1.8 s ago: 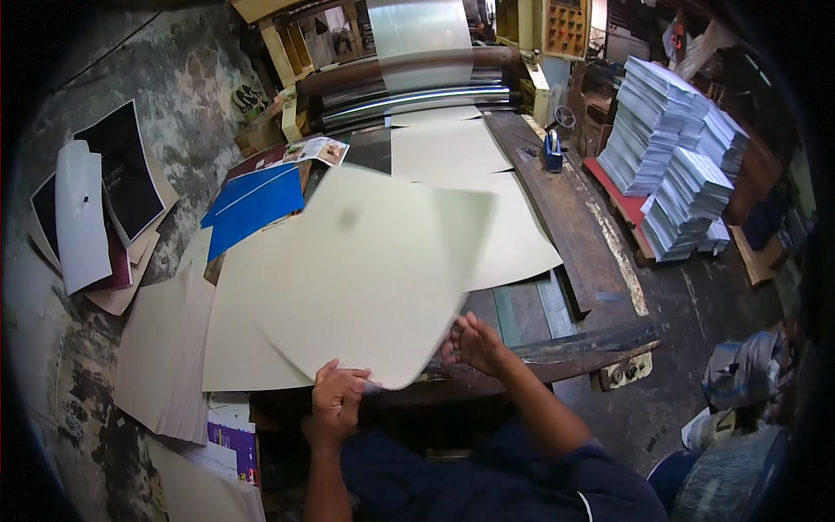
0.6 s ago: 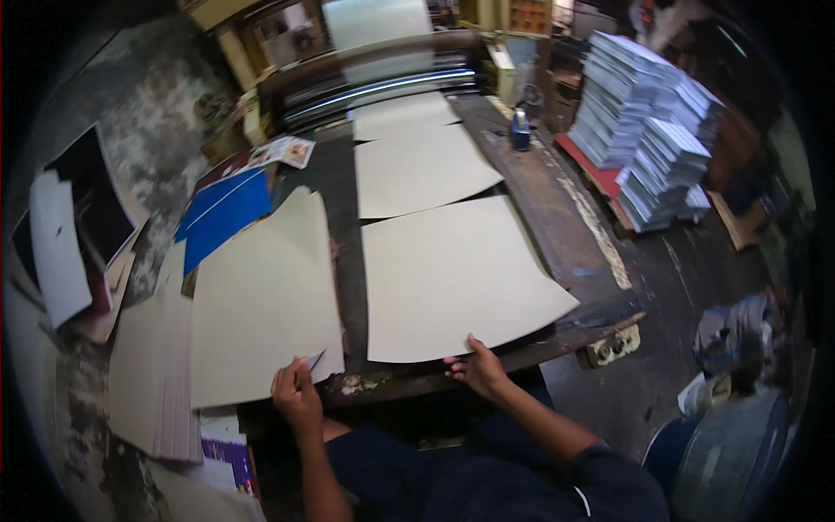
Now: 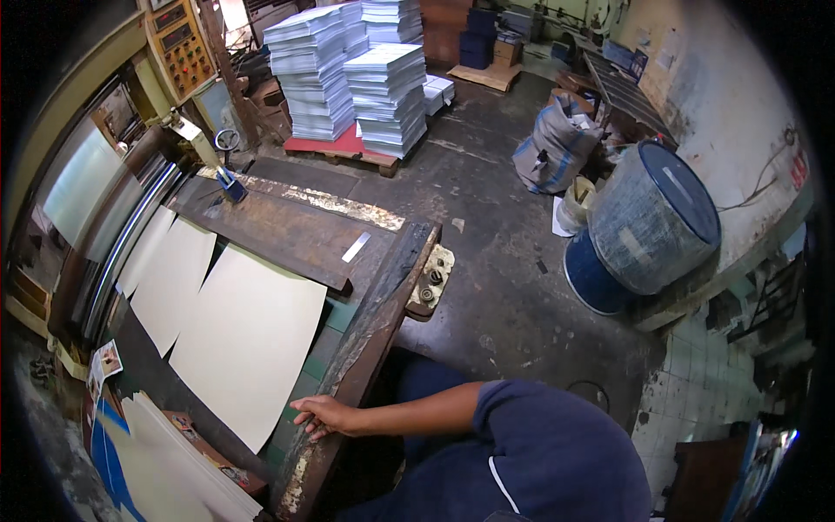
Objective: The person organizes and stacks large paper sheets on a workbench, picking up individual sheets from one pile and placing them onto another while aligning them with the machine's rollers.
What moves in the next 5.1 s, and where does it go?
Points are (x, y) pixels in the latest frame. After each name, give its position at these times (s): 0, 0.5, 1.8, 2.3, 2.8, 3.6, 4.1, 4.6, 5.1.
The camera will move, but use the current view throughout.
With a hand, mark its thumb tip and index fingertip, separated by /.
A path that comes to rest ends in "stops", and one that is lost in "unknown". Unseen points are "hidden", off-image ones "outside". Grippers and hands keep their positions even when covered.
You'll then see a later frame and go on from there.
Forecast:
large cream paper sheet: (209, 461) (245, 409) (231, 386) (220, 346) (190, 331) (108, 357) stops
large cream paper sheet: hidden hidden hidden (190, 508) (190, 508) (221, 412) (241, 387) (198, 365) (78, 386)
large cream paper sheet: hidden hidden hidden hidden hidden hidden (176, 510) (176, 510) (172, 449)
left hand: outside outside/(251, 516) outside outside outside outside/(259, 507) outside/(240, 511) outside/(236, 521) (256, 519)/(269, 512)
right hand: (295, 405)/(290, 404) (320, 424)/(323, 431) (322, 394)/(322, 393) (225, 385)/(210, 364) (224, 328)/(223, 304) (309, 433)/(317, 442) (318, 415)/(322, 429) (273, 376)/(271, 395) (259, 397)/(256, 412)

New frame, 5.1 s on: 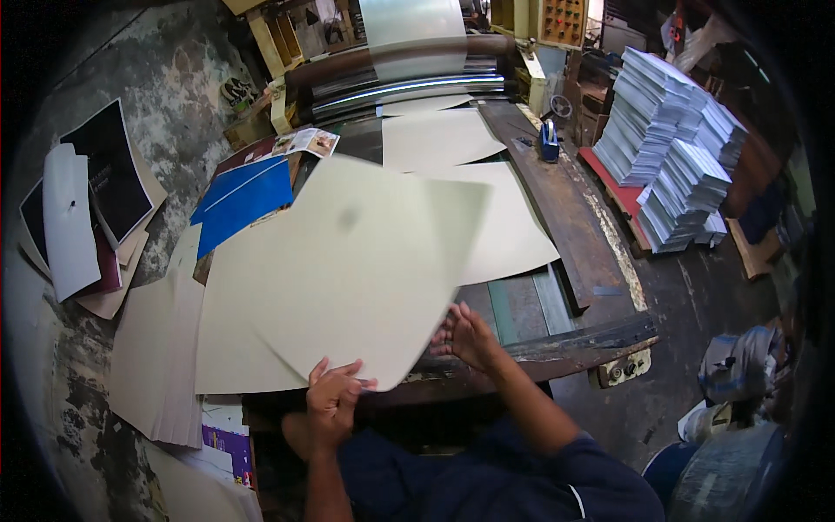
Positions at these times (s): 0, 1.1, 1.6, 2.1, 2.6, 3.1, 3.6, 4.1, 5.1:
large cream paper sheet: (372, 268) (472, 279) (412, 116) stops
large cream paper sheet: hidden (269, 299) (372, 280) (471, 343) (471, 331) (468, 302) (423, 119) stops
large cream paper sheet: hidden hidden hidden (277, 298) (277, 298) (277, 298) (263, 309) (413, 295) (477, 342)
bundle of cream paper sheets: hidden hidden hidden hidden hidden hidden hidden (138, 386) (148, 349)
left hand: (359, 383)/(368, 386) (291, 347)/(307, 347) (364, 394)/(373, 400) (348, 387)/(332, 355) (328, 363)/(327, 352) (318, 357)/(318, 348) (296, 362)/(310, 363) (269, 412)/(261, 396) (120, 441)/(137, 442)
right hand: (465, 310)/(436, 312) (486, 347)/(472, 353) (492, 346)/(466, 342) (493, 413)/(481, 417) (496, 408)/(479, 415) (498, 370)/(478, 377) (499, 361)/(491, 350) (500, 351)/(493, 359) (496, 413)/(477, 425)

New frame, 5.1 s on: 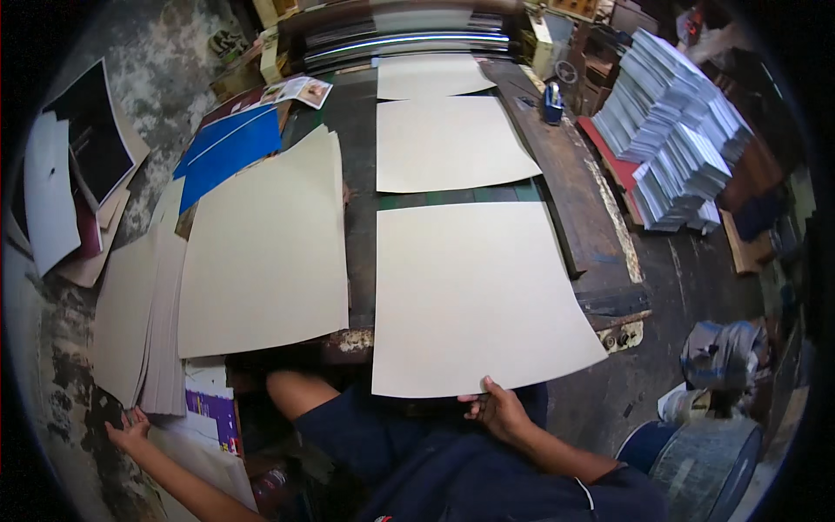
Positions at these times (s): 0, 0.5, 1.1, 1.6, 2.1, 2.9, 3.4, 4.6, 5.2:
large cream paper sheet: (476, 298) (457, 232) (422, 57) stops
bundle of cream paper sheets: (128, 313) (122, 310) (138, 350) (180, 308) (255, 249) (270, 235) hidden hidden hidden
large cream paper sheet: hidden hidden hidden hidden hidden (279, 225) (450, 208) (454, 74) (454, 74)
large cream paper sheet: hidden hidden hidden hidden hidden hidden (259, 246) (281, 212) (449, 258)
left hand: (104, 417)/(121, 415) (109, 386)/(110, 385) (183, 421)/(181, 412) (179, 392)/(182, 379) (231, 345)/(239, 351) (279, 322)/(288, 302) (360, 357)/(324, 301) (325, 344)/(322, 320) (363, 503)/(304, 483)
right hand: (488, 375)/(467, 386) (496, 298)/(480, 300) (178, 334)/(190, 334) (235, 280)/(234, 269) (328, 238)/(337, 236) (404, 296)/(363, 310) (450, 295)/(445, 307) (430, 205)/(403, 215) (451, 325)/(445, 332)

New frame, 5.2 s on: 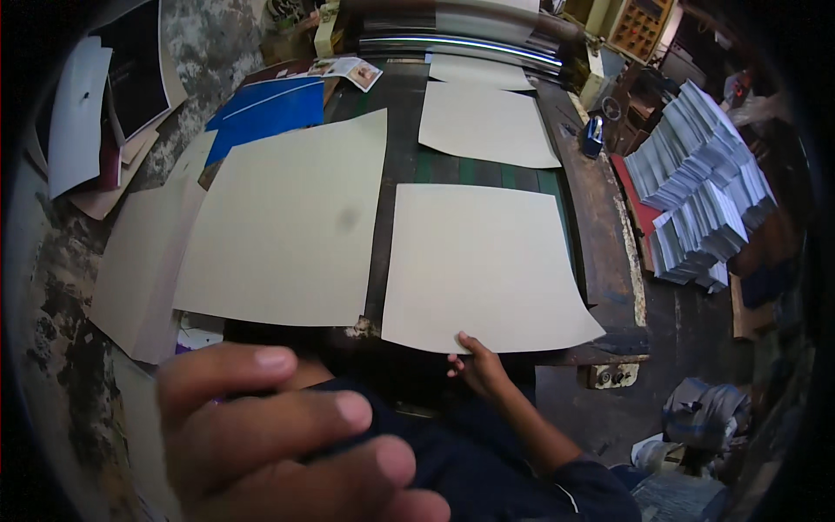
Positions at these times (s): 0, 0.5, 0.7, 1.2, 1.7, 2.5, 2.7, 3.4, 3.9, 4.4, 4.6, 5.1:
large cream paper sheet: (480, 265) (503, 209) (504, 189) (513, 167) (576, 123) (576, 123) (576, 123) (576, 123) (576, 123) hidden hidden hidden
large cream paper sheet: (287, 228) (287, 228) (287, 228) (287, 228) (502, 205) (516, 232) (506, 210) (510, 140) (510, 140) hidden hidden hidden
large cream paper sheet: hidden hidden hidden hidden hidden (287, 215) (287, 215) (488, 250) (520, 284) (474, 265) (591, 70) (591, 70)
large cream paper sheet: hidden hidden hidden hidden hidden hidden hidden (282, 222) (282, 222) (282, 222) (288, 238) (382, 230)
left hand: (405, 500)/(355, 479) (314, 289)/(289, 232) (343, 305)/(333, 264) (329, 309)/(327, 286) (342, 319)/(351, 310) (323, 290)/(326, 287) (317, 293)/(316, 292) (383, 360)/(370, 317) (331, 301)/(334, 288) (341, 294)/(336, 282) (336, 293)/(333, 284) (374, 343)/(377, 339)
right hand: (462, 330)/(453, 337) (474, 252)/(461, 261) (473, 228)/(460, 236) (473, 216)/(467, 216) (470, 277)/(445, 271) (486, 285)/(471, 289) (485, 260)/(471, 266) (476, 340)/(463, 342) (474, 367)/(458, 373) (503, 297)/(479, 301) (511, 297)/(501, 292) (520, 313)/(496, 297)

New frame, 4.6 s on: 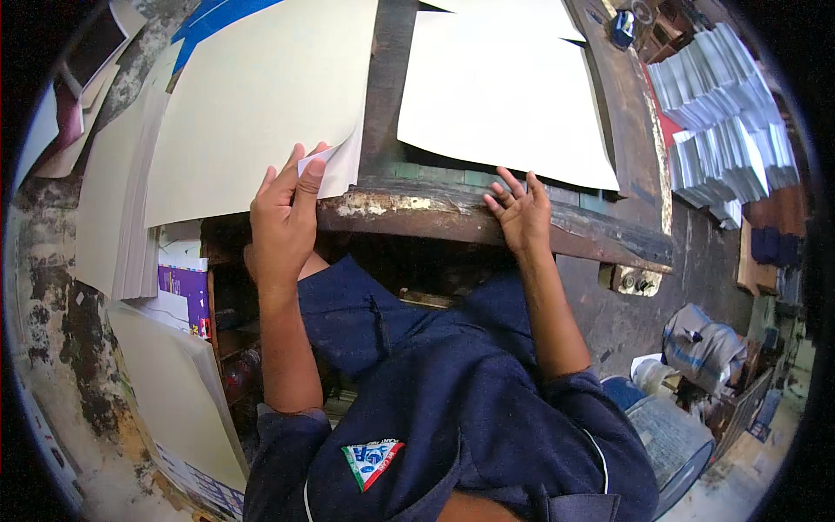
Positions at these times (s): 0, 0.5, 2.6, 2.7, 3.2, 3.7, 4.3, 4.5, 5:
large cream paper sheet: (261, 111) (376, 74) (640, 13) stops
large cream paper sheet: hidden hidden (565, 90) (592, 167) (579, 189) (569, 141) (537, 98) outside outside
left hand: (318, 159)/(316, 151) (368, 216)/(373, 212) (404, 244)/(421, 234) (412, 270)/(420, 261) (390, 295)/(392, 285) (405, 225)/(407, 219) (406, 166)/(412, 128) (429, 198)/(455, 148) (344, 201)/(333, 148)
right hand: (534, 173)/(521, 168) (549, 190)/(518, 169) outside outside outside (632, 516)/outside (679, 517)/outside outside (522, 327)/(504, 299)

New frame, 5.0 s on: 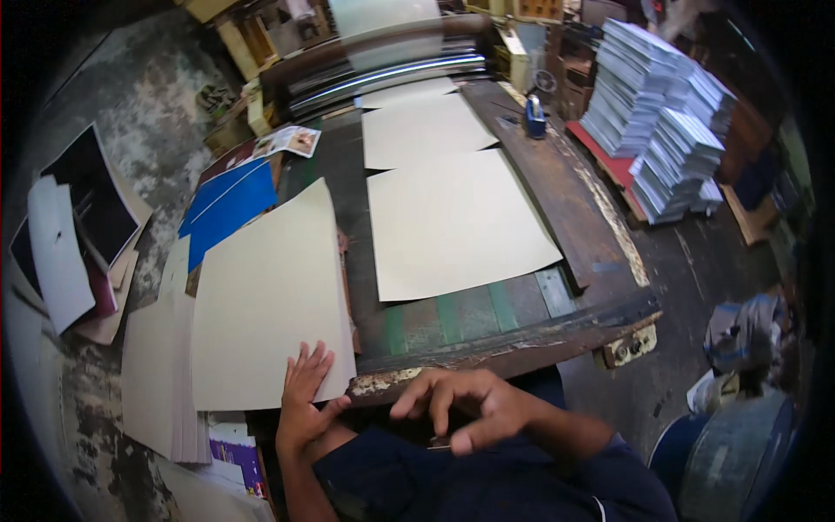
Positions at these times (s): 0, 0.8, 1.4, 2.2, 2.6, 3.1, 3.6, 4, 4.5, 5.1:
large cream paper sheet: (270, 303) (443, 292) (466, 284) (440, 192) stops
large cream paper sheet: hidden (262, 306) (262, 306) (440, 292) (474, 343) (472, 319) (459, 276) (430, 204) stops
large cream paper sheet: hidden hidden hidden (252, 316) (252, 316) (257, 311) (232, 321) (362, 294) (475, 334) (480, 345)
left hand: (349, 391)/(332, 352) (362, 400)/(339, 364) (326, 371)/(326, 363) (381, 421)/(374, 393) (346, 396)/(326, 366) (305, 362)/(315, 356) (281, 372)/(297, 360) (381, 425)/(386, 417) (355, 399)/(332, 366) (321, 371)/(323, 361)
right hand: (459, 452)/(448, 438) (479, 361)/(470, 368) (485, 340)/(469, 353) (480, 349)/(470, 345) (494, 408)/(482, 413) (496, 387)/(479, 397) (499, 336)/(476, 345) (516, 337)/(488, 333) (510, 396)/(497, 399) (512, 418)/(497, 424)

